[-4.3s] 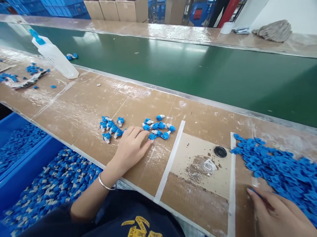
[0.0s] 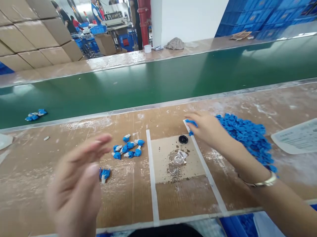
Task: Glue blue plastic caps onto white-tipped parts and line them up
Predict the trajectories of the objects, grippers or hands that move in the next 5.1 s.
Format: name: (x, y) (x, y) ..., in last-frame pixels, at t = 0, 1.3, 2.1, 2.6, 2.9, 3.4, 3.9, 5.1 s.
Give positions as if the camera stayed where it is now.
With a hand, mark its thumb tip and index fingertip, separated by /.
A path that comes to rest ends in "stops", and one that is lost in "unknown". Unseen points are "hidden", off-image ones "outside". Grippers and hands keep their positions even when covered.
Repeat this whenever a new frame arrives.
blue part with white tip: hidden (150, 150) (139, 172) (139, 173) (154, 172) (173, 176) (173, 184) (111, 172)
blue plastic cap: hidden (201, 158) (202, 156) (196, 159) (177, 158) (182, 171) hidden hidden
right hand: (190, 123)/(185, 120) (212, 161)/(200, 156) (205, 163)/(199, 157) (200, 162)/(196, 154) (184, 163)/(177, 152) (188, 175)/(187, 157) (180, 193)/(181, 173) (218, 160)/(211, 156)

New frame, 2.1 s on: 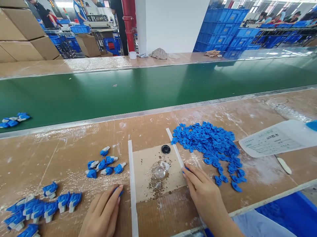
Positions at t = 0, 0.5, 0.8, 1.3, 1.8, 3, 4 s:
blue part with white tip: (120, 192) (119, 193) (136, 192) (154, 198) (153, 208) (81, 202) (81, 202)
blue plastic cap: (185, 169) (179, 173) (160, 174) (163, 191) hidden hidden hidden
blue part with white tip: (119, 168) (119, 168) (119, 168) (119, 168) (119, 168) (120, 166) (135, 176)
blue plastic cap: hidden hidden hidden hidden hidden (195, 174) (163, 176)
left hand: (118, 203)/(123, 187) (118, 200)/(120, 186) (133, 198)/(131, 180) (152, 201)/(153, 185) (160, 213)/(156, 195) (117, 175)/(125, 170) (133, 181)/(135, 172)
right hand: (188, 176)/(182, 169) (182, 177)/(179, 167) (166, 179)/(159, 167) (169, 196)/(168, 174) (162, 217)/(162, 195) (199, 171)/(193, 167) (166, 180)/(162, 171)

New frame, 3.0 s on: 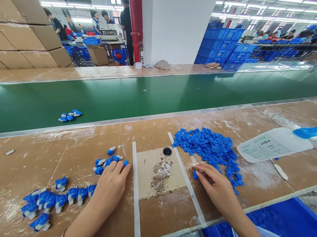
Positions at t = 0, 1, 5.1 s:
blue part with white tip: (126, 163) (140, 173) hidden
blue plastic cap: (195, 174) (165, 173) hidden
left hand: (123, 171)/(130, 167) (138, 177)/(139, 169) (95, 160)/(97, 148)
right hand: (199, 172)/(193, 168) (168, 177)/(164, 168) unknown

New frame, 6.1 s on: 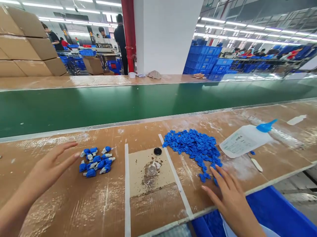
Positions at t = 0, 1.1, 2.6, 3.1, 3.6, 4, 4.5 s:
bunch of blue white-tipped parts: (97, 161) (112, 184) (102, 182) stops
blue part with white tip: hidden hidden (125, 196) (141, 187) (142, 191) (107, 198) (58, 202)
blue plastic cap: hidden (183, 175) (152, 172) (154, 183) hidden hidden hidden
right hand: (209, 190)/(209, 172) (183, 174)/(180, 175) (156, 176)/(149, 160) (156, 186)/(156, 169) (150, 198)/(150, 179) (177, 170)/(176, 165) (183, 168)/(182, 167)

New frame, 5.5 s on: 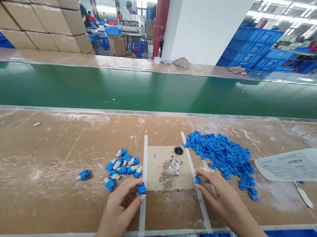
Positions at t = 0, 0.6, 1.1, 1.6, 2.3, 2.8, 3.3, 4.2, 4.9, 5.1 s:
blue part with white tip: (142, 190) (152, 186) (164, 194) (155, 195) (90, 171) stops
blue plastic cap: (198, 179) (172, 179) (170, 192) hidden hidden hidden hidden hidden hidden hidden
blue part with white tip: (109, 184) (109, 184) (109, 184) (109, 184) (109, 184) (112, 184) (113, 195) (155, 193) (167, 196) (159, 200)
blue plastic cap: hidden (214, 180) (214, 180) (214, 180) (204, 178) (201, 178) (200, 178) (173, 177) (169, 195) hidden
left hand: (142, 194)/(143, 184) (153, 187)/(154, 179) (164, 195)/(161, 182) (162, 200)/(155, 190) (94, 181)/(98, 174) (106, 191)/(112, 183) (111, 200)/(116, 188) (154, 190)/(155, 184) (165, 193)/(163, 184) (168, 202)/(161, 189)
right hand: (199, 183)/(196, 172) (176, 185)/(176, 169) (173, 198)/(176, 179) (177, 204)/(169, 191) (210, 177)/(206, 173) (208, 186)/(201, 179) (201, 181)/(199, 177) (176, 182)/(175, 167) (171, 202)/(173, 185) (169, 213)/(164, 197)

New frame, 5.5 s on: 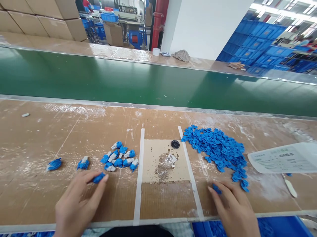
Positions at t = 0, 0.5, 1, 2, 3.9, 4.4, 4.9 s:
blue part with white tip: (99, 178) (92, 173) (87, 169) (87, 169) (87, 169) (87, 169) hidden
blue plastic cap: (216, 188) (207, 182) (207, 187) (171, 175) hidden hidden hidden
blue part with white tip: (134, 164) (134, 164) (133, 167) (149, 184) hidden hidden hidden
left hand: (105, 179)/(102, 174) (108, 168)/(108, 162) (128, 176)/(135, 168) (148, 188)/(150, 173) unknown
right hand: (212, 193)/(212, 183) (209, 180)/(207, 178) (213, 196)/(202, 184) (172, 179)/(172, 165) unknown

